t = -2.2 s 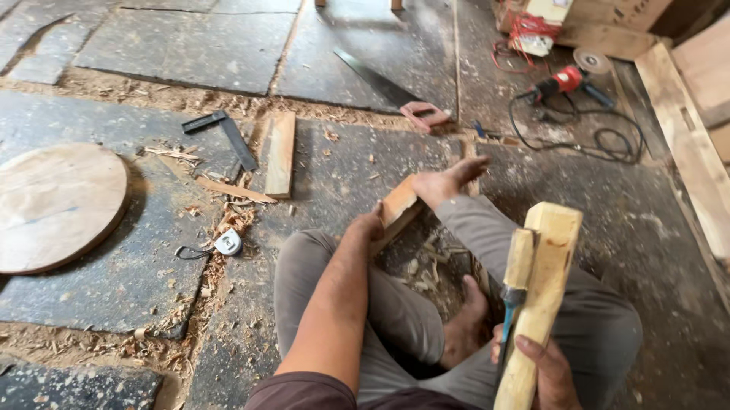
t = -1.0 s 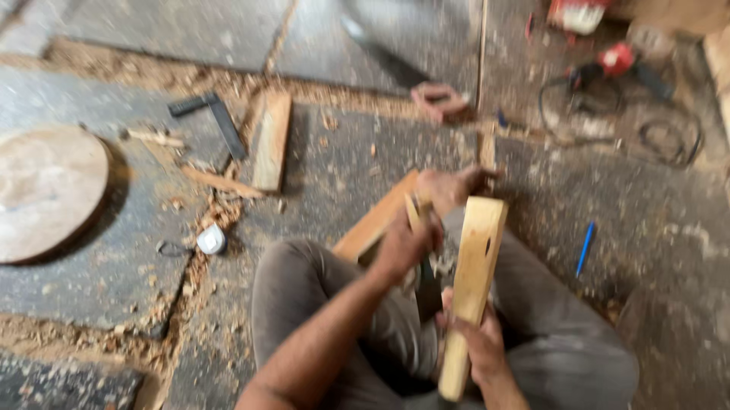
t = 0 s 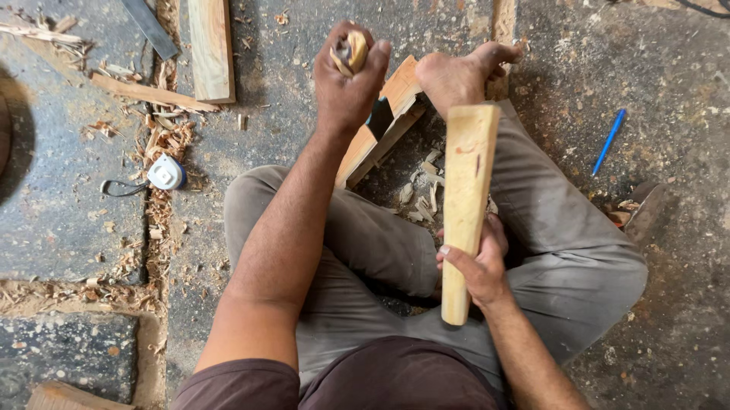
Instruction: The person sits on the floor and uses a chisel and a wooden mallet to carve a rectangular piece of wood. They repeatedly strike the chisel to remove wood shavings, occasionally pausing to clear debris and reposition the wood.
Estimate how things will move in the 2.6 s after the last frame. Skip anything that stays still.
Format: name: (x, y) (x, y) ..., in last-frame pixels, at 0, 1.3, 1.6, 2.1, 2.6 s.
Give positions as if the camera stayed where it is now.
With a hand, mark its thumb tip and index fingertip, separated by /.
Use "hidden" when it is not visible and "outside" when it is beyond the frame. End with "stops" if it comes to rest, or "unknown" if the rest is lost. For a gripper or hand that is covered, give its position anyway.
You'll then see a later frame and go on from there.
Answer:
chisel with wooden handle and blue collar: (360, 75) (352, 99) (357, 92) (345, 94) (363, 106)
pale wooden club mallet: (464, 212) (444, 265) (431, 239) stops
left hand: (389, 43)/(378, 53) (384, 90)/(368, 91) (388, 82)/(372, 84) (371, 80)/(357, 83) (395, 98)/(378, 100)
right hand: (449, 247)/(458, 216) (441, 273)/(454, 238) (457, 240)/(460, 221) (460, 87)/(451, 84) (455, 87)/(447, 86)

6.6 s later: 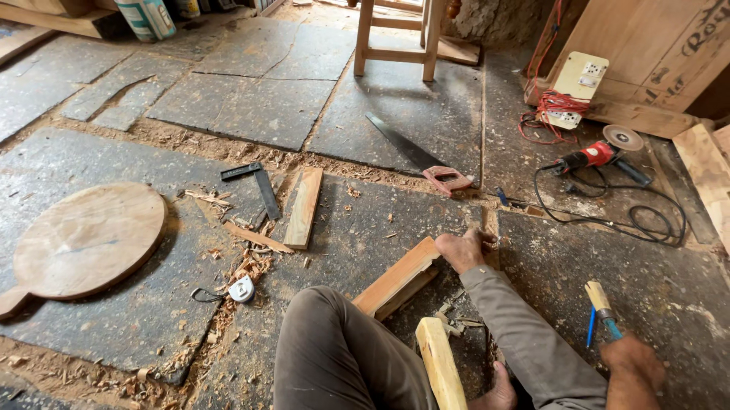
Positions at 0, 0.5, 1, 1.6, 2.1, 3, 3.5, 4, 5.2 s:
chisel with wooden handle and blue collar: (608, 319) (605, 323) (605, 323) (604, 320) (617, 330) (430, 241) (432, 215) (432, 216) (453, 219)
pale wooden club mallet: (441, 367) (441, 367) (441, 367) (441, 367) (441, 367) (441, 367) (439, 381) (438, 354) (433, 350)
right hand: (466, 246)/(458, 248) (581, 331)/(605, 328) (589, 340)/(613, 339) (590, 344)/(613, 333) (600, 351)/(628, 345) (445, 300)/(463, 267) (429, 400)/(447, 356) (426, 309)/(447, 270) (426, 236)/(438, 211)

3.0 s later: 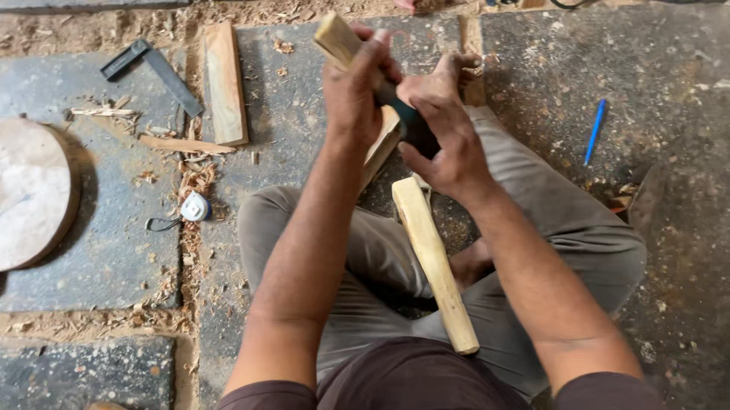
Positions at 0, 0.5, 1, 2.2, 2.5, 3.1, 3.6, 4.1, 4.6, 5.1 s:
chisel with wooden handle and blue collar: (380, 87) (383, 43) (385, 45) (413, 41) (415, 39) (414, 36) (422, 43) (399, 40) (382, 40) (390, 46)
pale wooden club mallet: (435, 264) (424, 236) (412, 220) (407, 215) (407, 215) (407, 215) (407, 215) (407, 215) (407, 215) (418, 231)
left hand: (385, 47)/(374, 36) (408, 39)/(395, 33) (410, 34)/(402, 44) (440, 38)/(425, 46) (441, 35)/(428, 41) (439, 38)/(425, 36) (445, 40)/(432, 40) (424, 31)/(415, 30) (407, 30)/(392, 35) (416, 35)/(403, 45)
right hand: (414, 157)/(430, 110) (422, 247)/(435, 202) (403, 165)/(420, 113) (386, 76)/(396, 34) (385, 73)/(393, 36) (387, 71)/(392, 44) (402, 92)/(402, 73) (450, 214)/(451, 199) (440, 218)/(441, 203) (441, 220)/(441, 204)

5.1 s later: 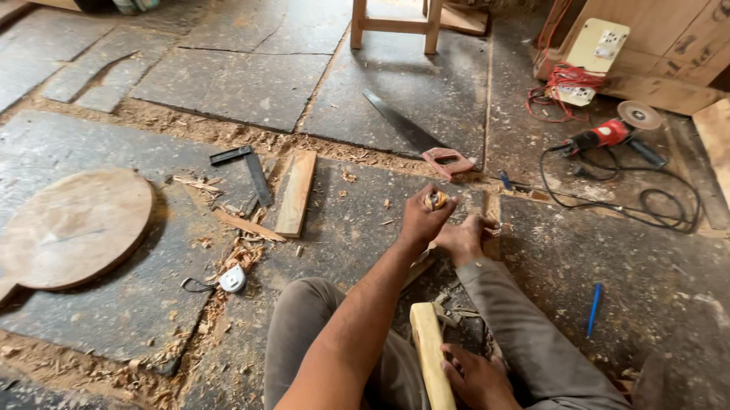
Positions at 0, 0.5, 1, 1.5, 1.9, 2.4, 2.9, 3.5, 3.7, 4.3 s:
chisel with wooden handle and blue collar: (433, 204) (433, 202) (431, 200) (414, 214) (410, 225) (439, 219) (445, 227) (442, 223) (412, 228) (407, 248)
pale wooden club mallet: (433, 361) (431, 353) (439, 391) (442, 391) (453, 393) (577, 251) (509, 246) (508, 254) (517, 269) (426, 358)
left hand: (455, 202)/(443, 206) (455, 199)/(444, 204) (450, 200)/(434, 189) (435, 192)/(425, 200) (429, 202)/(421, 209) (457, 217)/(446, 221) (468, 227)/(464, 219) (458, 222)/(450, 211) (435, 220)/(424, 221) (426, 250)/(415, 248)
right hand: (447, 362)/(448, 347) (447, 366)/(446, 350) outside/(444, 353) outside/(439, 356) (433, 406)/(456, 358) (497, 247)/(525, 201) (480, 258)/(501, 197) (496, 294)/(527, 232) (504, 342)/(548, 289) (443, 265)/(437, 251)

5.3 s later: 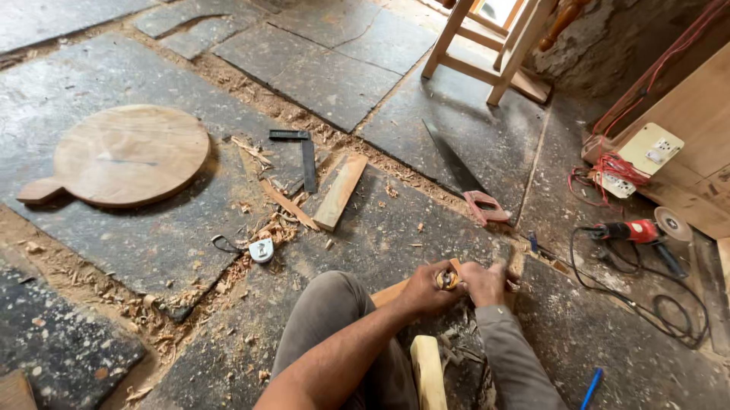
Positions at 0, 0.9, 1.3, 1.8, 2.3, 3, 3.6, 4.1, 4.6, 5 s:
chisel with wooden handle and blue collar: (446, 280) (447, 279) (446, 281) (445, 283) (442, 296) (448, 316) (438, 298) (430, 285) stops
left hand: (465, 288)/(456, 281) (464, 289)/(454, 283) (465, 291)/(453, 286) (463, 293)/(449, 288) (459, 304)/(445, 297) (469, 329)/(454, 316) (459, 316)/(465, 293) outside/(501, 396) outside (479, 405)/(505, 373)
right hand: (461, 270)/(463, 268) (467, 270)/(471, 274) (473, 290)/(476, 282) (471, 276)/(468, 276) (478, 276)/(471, 277) (407, 385)/(416, 373) (415, 258)/(432, 255) (427, 227)/(438, 219) (436, 233)/(444, 223) (438, 231)/(445, 225)

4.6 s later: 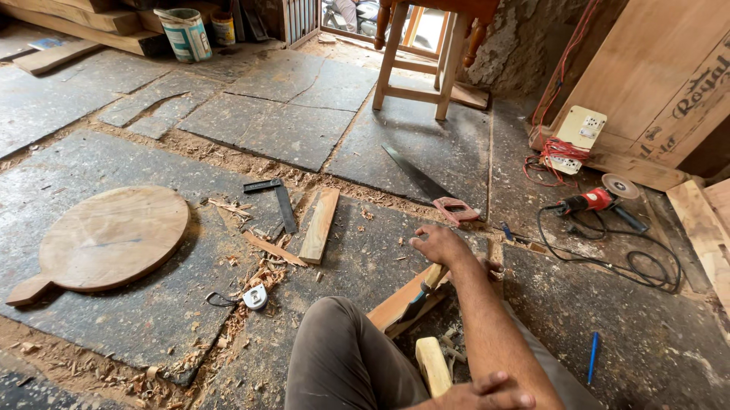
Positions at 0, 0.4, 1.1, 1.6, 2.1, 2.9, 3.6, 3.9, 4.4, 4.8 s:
chisel with wooden handle and blue collar: (425, 289) (423, 290) (423, 294) (425, 295) (425, 299) (423, 299) (419, 304) (427, 285) (415, 250) (416, 266)
pale wooden club mallet: (435, 371) (435, 371) (435, 371) (435, 371) (435, 371) (435, 371) (435, 371) (435, 371) outside (434, 396)
left hand: outside (487, 393)/(497, 352) outside outside outside outside (398, 279)/(401, 242) (440, 292)/(425, 259) (430, 246)/(421, 234) (434, 248)/(424, 239)
right hand: (412, 243)/(418, 233) (413, 240)/(420, 234) (411, 245)/(415, 234) (414, 248)/(418, 235) (415, 252)/(419, 239) (411, 251)/(415, 238) (409, 255)/(410, 241) (423, 242)/(423, 217) outside/(437, 394) outside/(429, 386)

